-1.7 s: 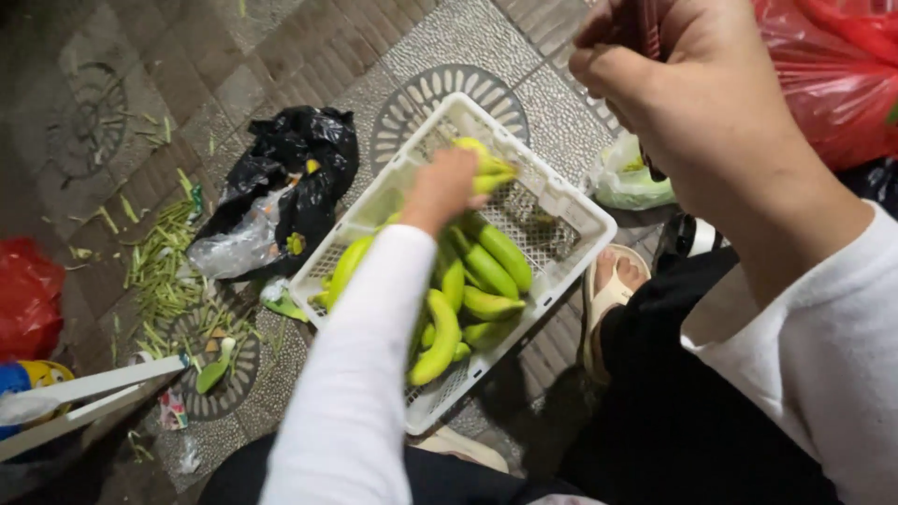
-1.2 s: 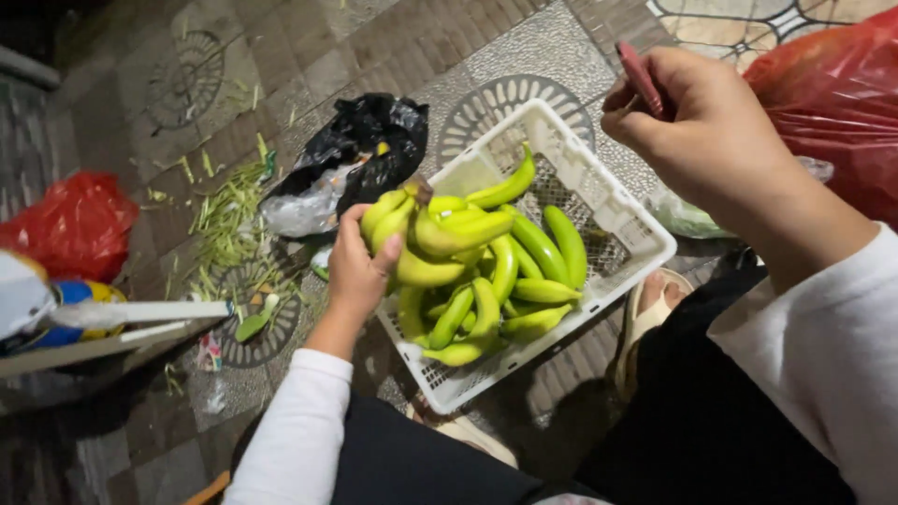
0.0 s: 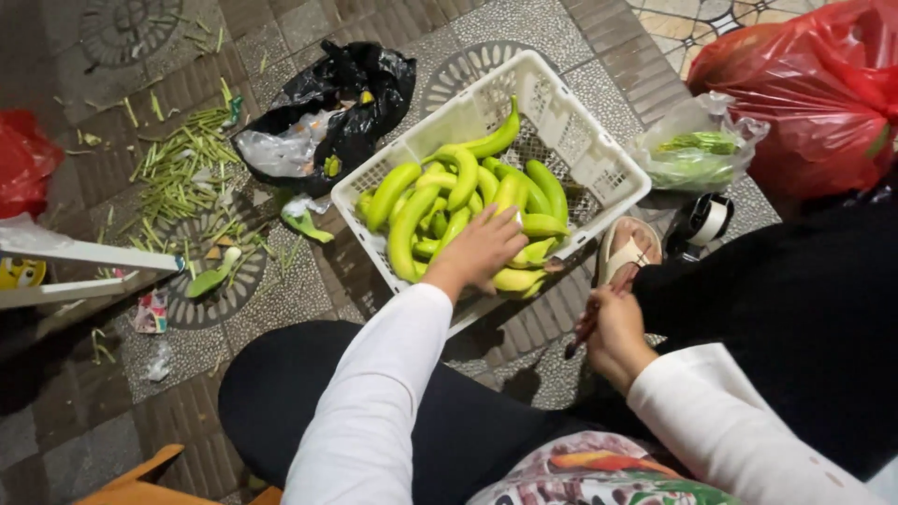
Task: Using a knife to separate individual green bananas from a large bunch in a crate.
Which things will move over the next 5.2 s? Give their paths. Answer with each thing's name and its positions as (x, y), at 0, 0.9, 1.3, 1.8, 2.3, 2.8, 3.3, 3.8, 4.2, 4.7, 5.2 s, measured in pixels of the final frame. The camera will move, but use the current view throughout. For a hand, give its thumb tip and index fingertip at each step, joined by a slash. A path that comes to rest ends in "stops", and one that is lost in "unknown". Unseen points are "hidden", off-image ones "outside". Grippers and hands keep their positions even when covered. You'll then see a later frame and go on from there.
knife with a red handle: (589, 317) (604, 270) (574, 273) (573, 269) (570, 273) (569, 265) (570, 264) (567, 269) (570, 274) stops
left hand: (503, 274)/(525, 243) (529, 296)/(539, 261) (530, 291)/(537, 260) (538, 262)/(540, 261) (534, 267)/(542, 261) (539, 264)/(543, 261) (540, 259)/(543, 260) (531, 284)/(540, 263) (528, 287)/(542, 267) (529, 294)/(541, 263) (532, 301)/(540, 253)
right hand: (586, 296)/(598, 291) (590, 276)/(595, 277) (578, 291)/(581, 293) (579, 289)/(581, 294) (586, 296)/(584, 297) (587, 294)/(587, 293) (585, 291)/(588, 292) (579, 293)/(580, 292) (576, 294)/(584, 301) (579, 298)/(580, 300) (571, 295)/(572, 296)

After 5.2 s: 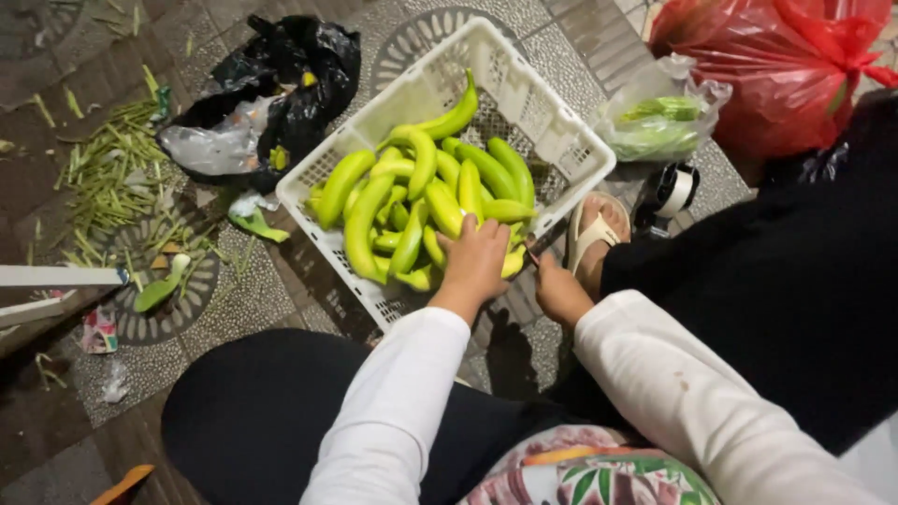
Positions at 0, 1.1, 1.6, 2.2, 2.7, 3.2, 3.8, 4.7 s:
knife with a red handle: (533, 258) (535, 248) (561, 196) (639, 46) outside hidden hidden hidden
yellow-green banana bunch: (470, 222) (472, 223) (468, 234) (472, 238) (472, 238) (481, 230) (438, 161) (430, 132)
left hand: (499, 291)/(504, 240) (507, 289)/(508, 234) (500, 299)/(502, 248) (405, 194)/(358, 159) (454, 207)/(427, 164) (525, 261)/(470, 221) (444, 158)/(418, 135) (377, 185)/(356, 173)
right hand: (541, 278)/(543, 278) (534, 266)/(541, 269) (524, 265)/(525, 263) (627, 90)/(627, 100) (645, 28)/(650, 42) outside/(726, 33) outside/(730, 42) outside/(665, 16)

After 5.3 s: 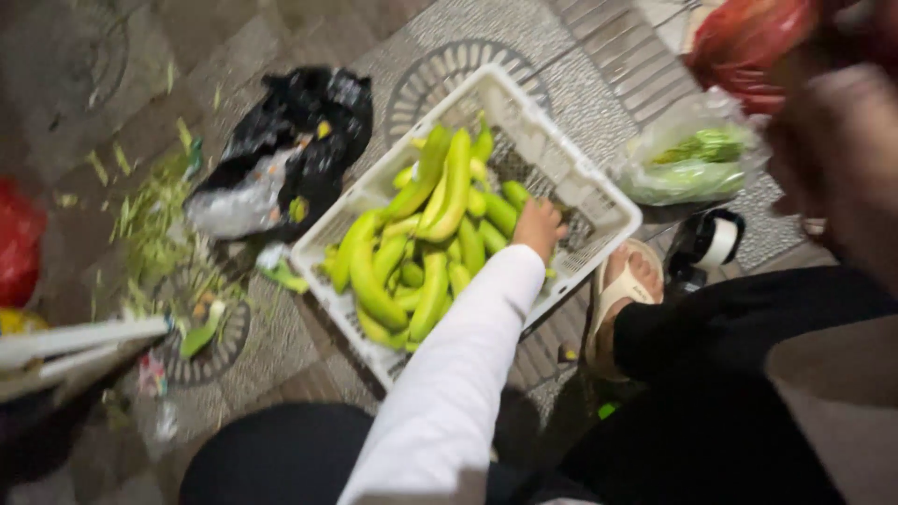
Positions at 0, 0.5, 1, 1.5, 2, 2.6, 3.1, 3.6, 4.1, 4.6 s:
knife with a red handle: hidden (777, 2) (757, 11) (728, 49) (631, 162) (586, 236) (551, 334) (554, 310) (543, 311) (553, 307)
green banana bunch: (508, 210) (503, 214) (533, 222) (491, 172) (464, 283) (459, 285) (456, 292) (460, 299) (463, 294) (467, 299)
left hand: (540, 238)/(560, 228) (548, 249)/(551, 239) (530, 231)/(563, 204) (482, 232)/(444, 139) (474, 337)/(485, 289) (494, 359)/(506, 282) (503, 356)/(511, 299) (529, 357)/(516, 300) (526, 363)/(513, 303) (517, 365)/(510, 299)
right hand: (779, 107)/(806, 146) (766, 74)/(774, 85) (752, 81)/(759, 78) (719, 115)/(712, 119) (640, 202)/(650, 207) (601, 277)/(612, 278) (552, 346)/(564, 339) (546, 330)/(561, 320) (546, 336)/(561, 329) (559, 331)/(570, 325)

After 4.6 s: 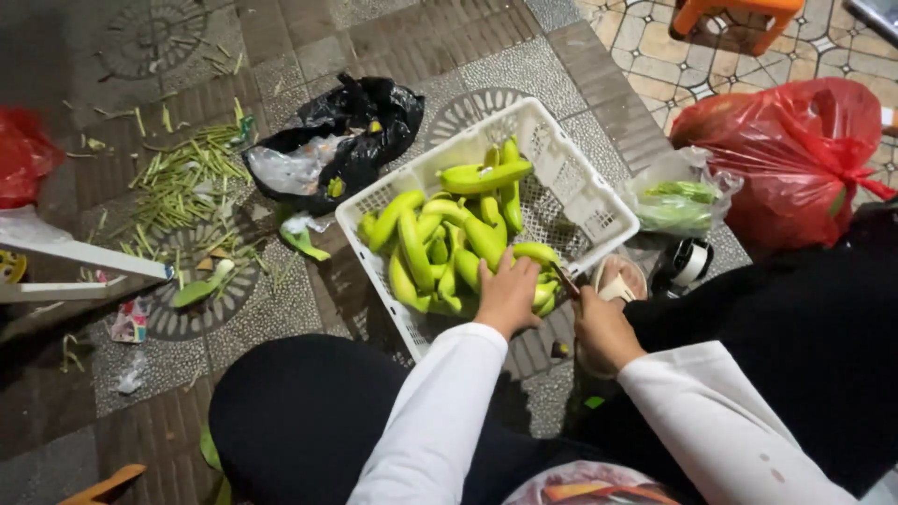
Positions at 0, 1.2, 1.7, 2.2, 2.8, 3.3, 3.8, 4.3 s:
left hand: (535, 324)/(536, 266) (537, 321)/(543, 262) (542, 319)/(540, 262) (548, 315)/(542, 266) (552, 315)/(550, 268) (549, 303)/(554, 270) (543, 291)/(554, 276) (555, 315)/(555, 274)
right hand: (572, 302)/(579, 303) (594, 321)/(594, 309) (591, 323)/(593, 309) (591, 307)/(590, 307) (580, 291)/(593, 287) (595, 277)/(621, 262) (595, 293)/(600, 276) (583, 326)/(595, 319)

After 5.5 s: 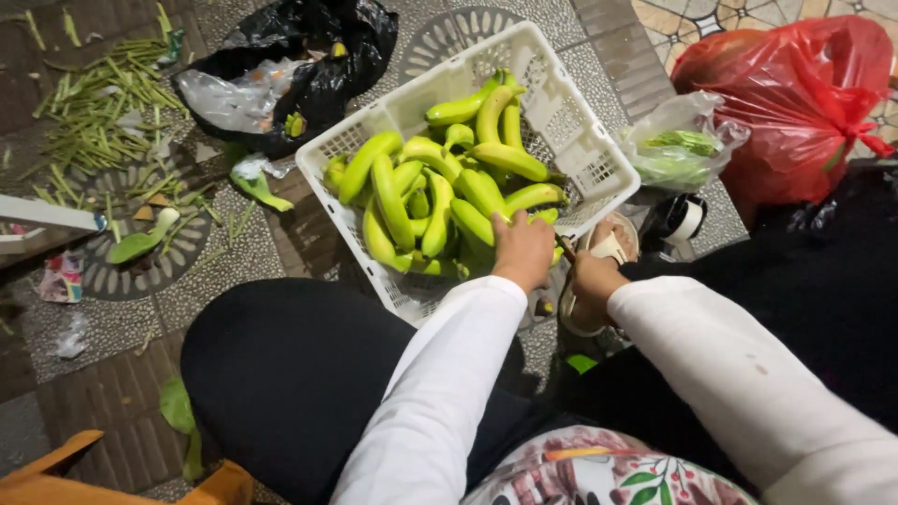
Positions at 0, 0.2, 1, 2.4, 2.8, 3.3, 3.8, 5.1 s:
left hand: (543, 274)/(545, 233) (543, 266)/(546, 235) (541, 276)/(540, 228) (525, 284)/(532, 239) (521, 287)/(530, 242) (516, 294)/(531, 248) (513, 296)/(525, 252) (504, 287)/(516, 247)
right hand: (586, 285)/(585, 278) (574, 244)/(603, 232) (568, 268)/(574, 267) (564, 270)/(569, 275) (562, 272)/(566, 277) (564, 293)/(566, 288) (573, 284)/(574, 283) (573, 268)/(567, 259)

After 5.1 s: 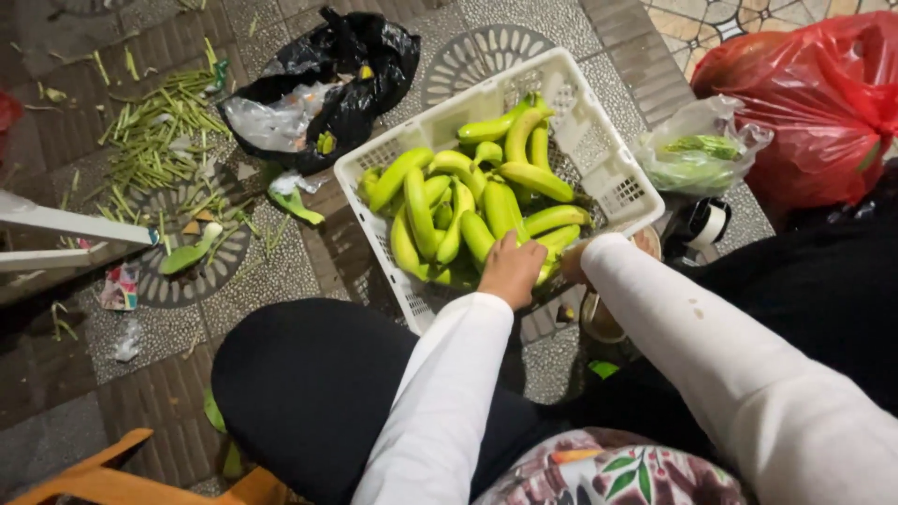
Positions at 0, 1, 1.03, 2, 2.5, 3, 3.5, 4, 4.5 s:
knife with a red handle: hidden (577, 260) (577, 263) (579, 261) (580, 260) (595, 264) (601, 282) (605, 279) (597, 275)
green banana bunch: (502, 227) (513, 205) (512, 207) (507, 213) (513, 217) (511, 222) (506, 219) stops
left hand: (527, 297)/(538, 258) (560, 258)/(560, 241) (560, 274)/(559, 249) (545, 254)/(549, 255) (548, 256)/(548, 257) (557, 276)/(562, 256) (584, 284)/(568, 265) (582, 268)/(569, 256) (580, 271)/(567, 256)
right hand: (597, 279)/(591, 270) (577, 299)/(585, 291) (578, 305)/(586, 295) (620, 189)/(628, 194) (616, 281)/(615, 270) (606, 331)/(618, 320) (607, 315)/(607, 311) (598, 296)/(612, 300) (593, 293)/(606, 296)

